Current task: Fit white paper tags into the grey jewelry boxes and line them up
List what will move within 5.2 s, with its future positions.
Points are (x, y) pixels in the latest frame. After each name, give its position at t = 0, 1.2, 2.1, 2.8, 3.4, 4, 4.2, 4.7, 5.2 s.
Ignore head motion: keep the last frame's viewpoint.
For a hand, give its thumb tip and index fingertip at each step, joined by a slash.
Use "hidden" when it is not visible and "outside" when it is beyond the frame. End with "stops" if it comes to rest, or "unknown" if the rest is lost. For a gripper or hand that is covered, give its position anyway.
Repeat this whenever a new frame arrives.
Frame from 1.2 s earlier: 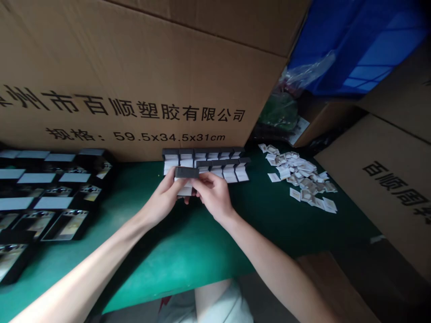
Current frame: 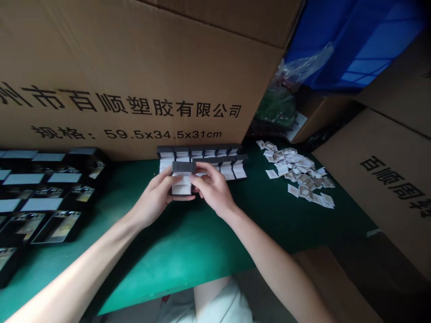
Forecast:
grey hinged jewelry box: (183, 179) (181, 171) (187, 172) (185, 169) (181, 171) (184, 173) (187, 173) (195, 168) (189, 174)
white paper tag: (182, 185) (179, 177) (196, 178) (191, 178) (199, 177) (198, 174) (200, 173) (207, 170) (204, 177)
left hand: (182, 176)/(187, 171) (170, 165)/(178, 149) (183, 177)/(182, 152) (181, 173)/(179, 150) (175, 168)/(178, 149) (179, 171)/(184, 158) (182, 175)/(187, 163) (175, 165)/(173, 170) (184, 172)/(195, 174)
right hand: (189, 176)/(191, 167) (187, 178)/(192, 178) (198, 170)/(205, 171) (186, 181)/(188, 174) (194, 177)/(191, 178) (194, 175)/(192, 176) (195, 175)/(193, 177) (202, 170)/(201, 170) (196, 176)/(193, 179)

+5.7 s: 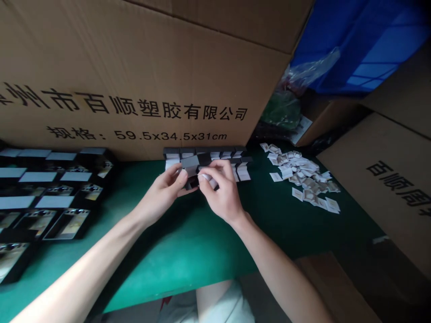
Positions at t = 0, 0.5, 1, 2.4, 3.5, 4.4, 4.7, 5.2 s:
grey hinged jewelry box: (191, 173) (191, 172) (190, 171) (184, 166) (184, 170) (188, 172) stops
white paper tag: (207, 179) (206, 180) (203, 181) (188, 176) stops
left hand: (189, 171)/(195, 167) (192, 171)/(194, 166) (189, 171)/(192, 164) (177, 161)/(186, 168) (184, 172)/(186, 167) (187, 174)/(193, 170) (188, 179)/(192, 168) (190, 178)/(193, 167)
right hand: (203, 177)/(198, 179) (201, 179)/(195, 180) (196, 181)/(197, 179) (200, 179)/(188, 173) (199, 184)/(189, 178) (196, 183)/(186, 178) stops

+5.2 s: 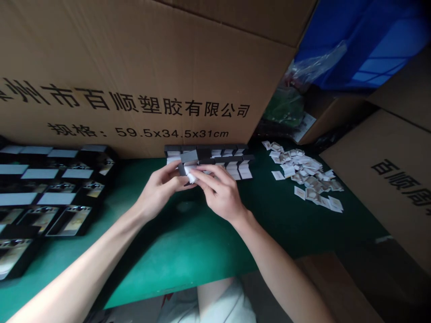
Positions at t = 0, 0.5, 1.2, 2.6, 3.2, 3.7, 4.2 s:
left hand: (191, 176)/(194, 164) (197, 184)/(195, 163) (187, 179)/(187, 155) (192, 181)/(192, 161) (192, 177)/(182, 152) (195, 184)/(185, 156) (188, 180)/(184, 154)
right hand: (200, 179)/(186, 173) (201, 176)/(196, 176) (197, 181)/(193, 175) (197, 181)/(192, 180) (203, 179)/(192, 177) (200, 184)/(194, 183) (198, 184)/(189, 184)

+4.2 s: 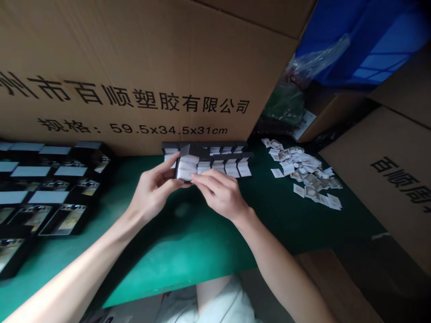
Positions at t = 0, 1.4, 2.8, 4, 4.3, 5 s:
grey hinged jewelry box: (187, 165) (190, 161) (193, 167) (184, 175) (188, 173) (189, 170)
white paper tag: (187, 171) (188, 170) (193, 177) (183, 180) (186, 178) (189, 176)
left hand: (186, 178)/(181, 151) (188, 174)/(182, 150) (191, 171)/(191, 165) (193, 190)/(182, 180) (192, 186)/(182, 172) (193, 184)/(178, 186)
right hand: (196, 182)/(187, 182) (193, 172)/(195, 167) (196, 169)/(196, 164) (210, 163)/(209, 182) (200, 177)/(204, 189) (203, 180)/(201, 184)

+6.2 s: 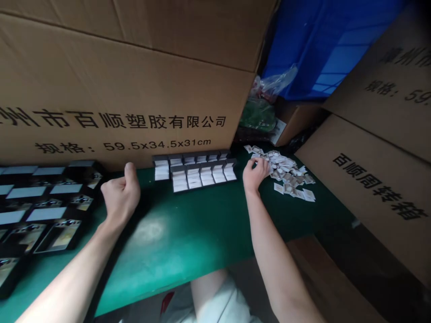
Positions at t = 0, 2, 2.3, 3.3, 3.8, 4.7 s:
grey hinged jewelry box: hidden (41, 291) (158, 214) (165, 211) (160, 209) (149, 187)
white paper tag: hidden hidden hidden (267, 172) (272, 167) (170, 188)
left hand: (145, 171)/(146, 191) (80, 312)/(87, 300) (166, 233)/(164, 234) (163, 193)/(163, 191) (162, 196)/(157, 196) (143, 177)/(151, 173)
right hand: (255, 160)/(251, 159) (248, 178)/(247, 172) (250, 177)/(247, 171) (267, 176)/(270, 168) (272, 172)/(281, 161) (168, 188)/(170, 190)

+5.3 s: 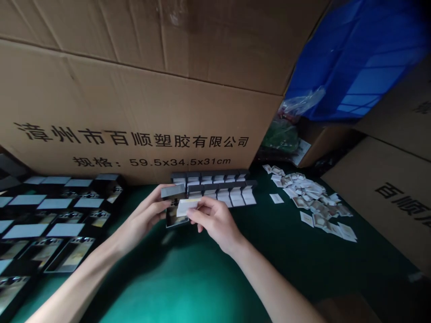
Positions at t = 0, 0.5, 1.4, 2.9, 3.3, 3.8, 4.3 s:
grey hinged jewelry box: (176, 207) (181, 207) (185, 208) (181, 206) (184, 204) (185, 207) (185, 209)
left hand: (170, 199)/(178, 189) (173, 206)/(181, 189) (180, 211)/(184, 190) (182, 211)/(183, 180) (184, 206)/(185, 184) (185, 209)/(188, 187) (187, 212)/(190, 191)
right hand: (184, 212)/(185, 211) (186, 209)/(184, 211) (192, 210)/(187, 210) (195, 208)/(186, 207) (192, 213)/(183, 210) (190, 214)/(181, 211) (187, 215)/(199, 221)

